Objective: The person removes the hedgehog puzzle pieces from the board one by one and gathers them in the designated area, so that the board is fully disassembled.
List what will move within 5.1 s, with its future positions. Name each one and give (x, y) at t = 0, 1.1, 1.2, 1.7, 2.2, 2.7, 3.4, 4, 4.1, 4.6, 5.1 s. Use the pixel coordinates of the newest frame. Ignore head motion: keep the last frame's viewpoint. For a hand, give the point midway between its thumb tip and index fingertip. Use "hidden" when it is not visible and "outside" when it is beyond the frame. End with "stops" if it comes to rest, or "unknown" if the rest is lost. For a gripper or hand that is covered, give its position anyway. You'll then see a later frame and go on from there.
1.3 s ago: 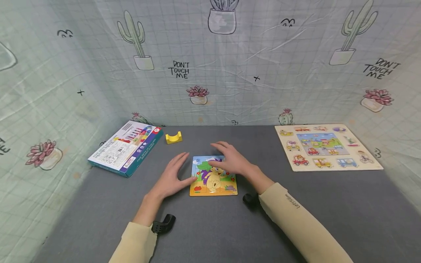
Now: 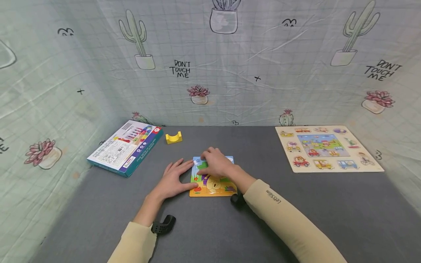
blue sky and green leaf corner puzzle piece: (201, 164) (202, 163) (201, 162) (203, 157) (218, 153) (235, 152) (240, 151) stops
right hand: (197, 167) (196, 162) (196, 161) (200, 154) (217, 151) (233, 148) (239, 148) (240, 149) (240, 150) (238, 153) (237, 149)

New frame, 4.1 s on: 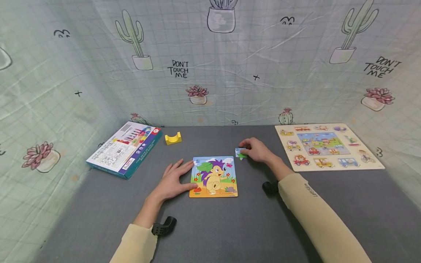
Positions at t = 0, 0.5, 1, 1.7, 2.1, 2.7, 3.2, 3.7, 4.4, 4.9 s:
right hand: (239, 149) (238, 153) (237, 149) (215, 153) (208, 159) (209, 166) (209, 165) (208, 164) stops

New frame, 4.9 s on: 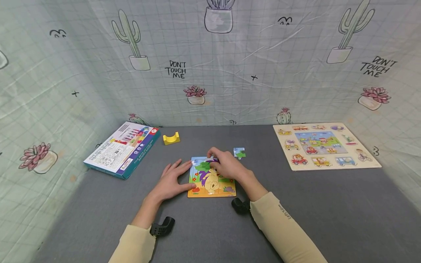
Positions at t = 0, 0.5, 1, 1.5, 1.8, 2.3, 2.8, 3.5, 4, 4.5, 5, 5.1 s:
green leaf and purple spikes puzzle piece: (211, 161) (215, 158) (224, 154) (234, 150) (242, 150) (251, 150) (254, 151) stops
right hand: (207, 161) (212, 157) (221, 152) (232, 149) (240, 148) (250, 148) (252, 149) (252, 150) (251, 148) (241, 147) (227, 154) (225, 155)

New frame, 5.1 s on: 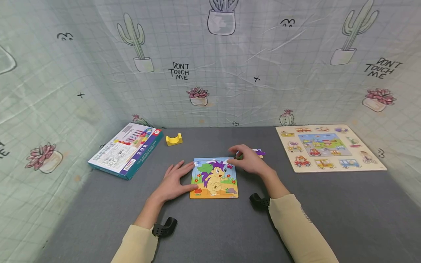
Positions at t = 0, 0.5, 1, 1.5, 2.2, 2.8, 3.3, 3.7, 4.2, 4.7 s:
cloud and pink butterfly corner puzzle piece: (228, 165) (228, 165) (227, 165) (227, 165) (227, 163) (226, 161) (232, 159) (240, 155) (256, 151) (267, 150)
right hand: (228, 157) (223, 163) (223, 166) (223, 166) (222, 164) (224, 159) (229, 156) (238, 151) (254, 148) (266, 147)

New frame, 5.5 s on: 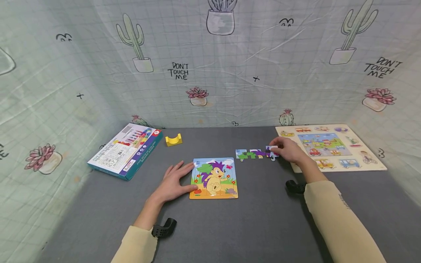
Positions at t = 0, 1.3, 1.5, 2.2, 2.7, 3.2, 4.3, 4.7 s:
right hand: (270, 148) (268, 151) (268, 151) (259, 144) (231, 150) (208, 162) (201, 176) (200, 176)

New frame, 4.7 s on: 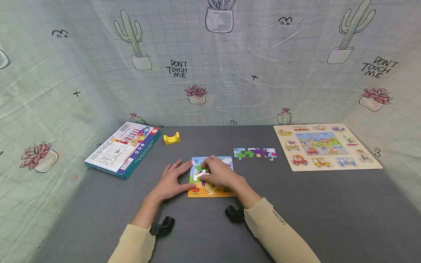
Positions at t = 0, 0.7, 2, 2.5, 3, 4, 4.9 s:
red flowers and purple spikes puzzle piece: (199, 174) (201, 172) (212, 161) (226, 160) (240, 165) stops
right hand: (199, 175) (199, 172) (214, 160) (228, 157) (242, 162) (242, 165) (244, 167)

